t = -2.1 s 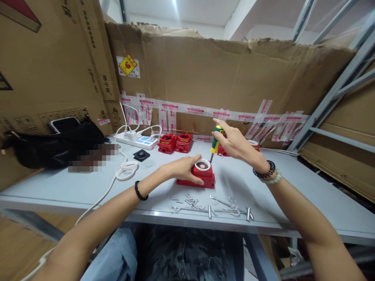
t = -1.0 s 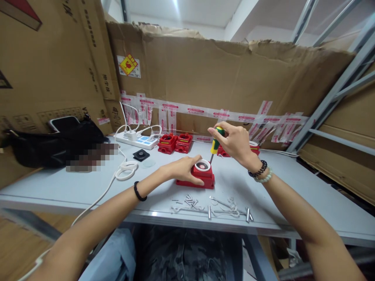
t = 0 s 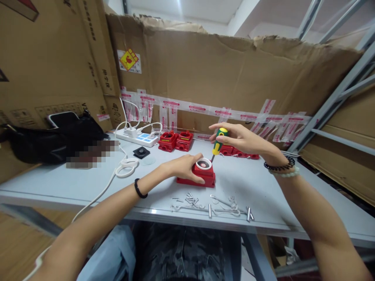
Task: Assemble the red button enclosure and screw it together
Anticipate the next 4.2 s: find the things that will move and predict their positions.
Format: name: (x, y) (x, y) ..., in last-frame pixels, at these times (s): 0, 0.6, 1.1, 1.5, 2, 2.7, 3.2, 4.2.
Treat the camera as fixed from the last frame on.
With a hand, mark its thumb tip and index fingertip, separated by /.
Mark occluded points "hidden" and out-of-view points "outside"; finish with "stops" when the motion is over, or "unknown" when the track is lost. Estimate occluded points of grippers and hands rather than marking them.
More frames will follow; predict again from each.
green and yellow screwdriver: (218, 144) (217, 142) (217, 144) (217, 143) (218, 143) (218, 144) (219, 144) (213, 171)
left hand: (205, 184)/(200, 165) (205, 184)/(200, 165) (205, 184)/(201, 165) (205, 185)/(202, 165) (205, 185)/(209, 162) stops
right hand: (217, 138)/(209, 131) (218, 139)/(209, 128) (213, 132)/(219, 132) (213, 131)/(217, 131) (213, 132)/(214, 132) (213, 130)/(218, 133) (214, 129)/(220, 134) (213, 152)/(217, 156)

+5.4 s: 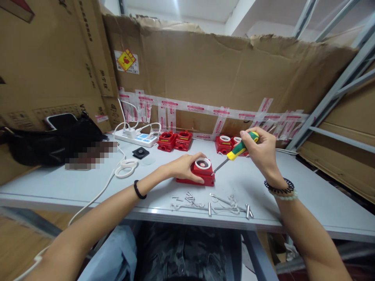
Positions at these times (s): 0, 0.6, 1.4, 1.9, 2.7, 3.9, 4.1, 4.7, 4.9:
green and yellow screwdriver: (236, 151) (235, 152) (232, 152) (228, 158) (219, 150) (220, 152) stops
right hand: (240, 132)/(243, 137) (239, 133)/(241, 138) (233, 135)/(236, 139) (226, 144)/(229, 149) (216, 138)/(219, 136) (221, 141)/(217, 133) (217, 143)/(219, 136) (219, 147)/(216, 129) (215, 146)/(220, 135)

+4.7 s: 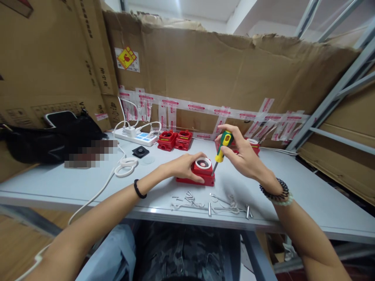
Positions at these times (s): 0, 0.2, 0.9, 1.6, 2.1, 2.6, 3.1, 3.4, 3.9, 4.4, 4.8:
green and yellow screwdriver: (221, 151) (222, 153) (224, 154) (224, 153) (224, 152) (224, 152) (222, 153) (224, 154) (222, 153) (213, 139) (210, 132)
red button enclosure with white rings: (197, 173) (197, 173) (197, 173) (196, 173) (197, 173) (197, 173) (197, 173) (196, 174) (197, 173) (196, 165) (195, 162)
left hand: (203, 183)/(207, 161) (203, 184)/(207, 161) (203, 183)/(207, 161) (204, 183)/(208, 161) (204, 183)/(208, 161) (204, 183)/(208, 161) (204, 183)/(208, 161) (203, 183)/(208, 162) (204, 183)/(208, 162) (200, 171)/(202, 150) (197, 174)/(199, 149)
right hand: (219, 147)/(217, 129) (215, 146)/(221, 135) (219, 142)/(221, 139) (229, 140)/(219, 131) (228, 140)/(217, 132) (227, 141)/(221, 129) (215, 143)/(226, 138) (227, 152)/(219, 137) (215, 146)/(220, 135) (209, 130)/(209, 122) (206, 125)/(204, 118)

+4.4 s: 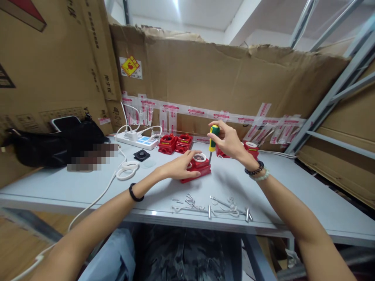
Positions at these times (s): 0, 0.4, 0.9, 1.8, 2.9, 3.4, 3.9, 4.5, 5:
green and yellow screwdriver: (213, 142) (210, 135) (216, 132) (227, 148) (207, 167) (204, 167) (222, 154) (217, 158) (218, 158)
small silver screw: hidden hidden hidden hidden hidden (190, 192) (199, 182) (199, 190) (198, 184)
left hand: (200, 173)/(202, 153) (197, 177)/(199, 152) (203, 180)/(200, 155) (201, 180)/(202, 160) (198, 171)/(196, 154) (196, 175)/(202, 157) (195, 180)/(201, 157) (197, 191)/(207, 160) (198, 193)/(209, 168)
right hand: (209, 134)/(209, 126) (206, 129)/(204, 123) (216, 125)/(212, 117) (229, 141)/(226, 131) (210, 153)/(210, 147) (205, 159)/(206, 151) (228, 141)/(228, 134) (221, 146)/(221, 140) (224, 144)/(224, 138)

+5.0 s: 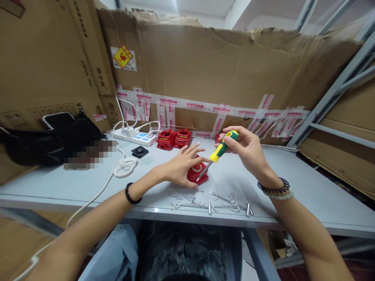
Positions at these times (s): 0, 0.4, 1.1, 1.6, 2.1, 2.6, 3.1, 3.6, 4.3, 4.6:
green and yellow screwdriver: (218, 153) (228, 143) (227, 144) (225, 145) (225, 145) (225, 145) (211, 145) stops
small silver screw: (197, 180) (206, 166) (207, 167) (206, 168) (207, 168) (207, 169) hidden hidden hidden hidden
left hand: (198, 189)/(209, 163) (195, 185)/(205, 161) (198, 190)/(201, 168) (199, 190)/(202, 167) (199, 190)/(202, 167) (198, 190)/(202, 167) (198, 191)/(202, 167) (199, 192)/(203, 167) (218, 146)/(212, 137) (221, 147)/(217, 138)
right hand: (225, 138)/(225, 132) (235, 131)/(236, 124) (231, 132)/(233, 125) (227, 135)/(229, 128) (227, 135)/(229, 127) (227, 135)/(229, 128) (205, 133)/(206, 126) (209, 134)/(207, 126) (208, 134)/(208, 129) (213, 135)/(210, 127)

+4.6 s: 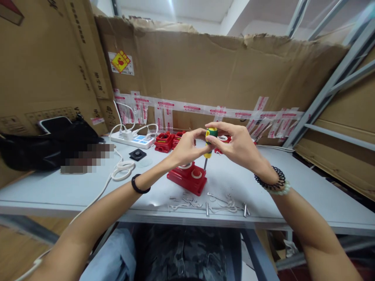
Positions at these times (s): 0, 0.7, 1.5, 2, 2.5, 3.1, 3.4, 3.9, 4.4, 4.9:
green and yellow screwdriver: (209, 146) (210, 146) (212, 146) (207, 148) (208, 146) (208, 146) (208, 146) (211, 140) (206, 171) (207, 168)
left hand: (216, 148)/(213, 140) (212, 148)/(207, 146) (215, 154)/(207, 147) (198, 175)/(206, 154) (188, 183)/(193, 167) (189, 183)/(192, 167) (188, 183)/(192, 167) (190, 181)/(192, 164) (195, 177)/(194, 162) (195, 178)/(194, 161)
right hand: (208, 137)/(205, 129) (205, 136)/(207, 132) (203, 136)/(212, 136) (206, 143)/(202, 137) (205, 136)/(199, 128) (204, 141)/(199, 134) (202, 141)/(211, 138) (205, 129)/(214, 129) (200, 160)/(206, 157) (202, 157)/(208, 154)

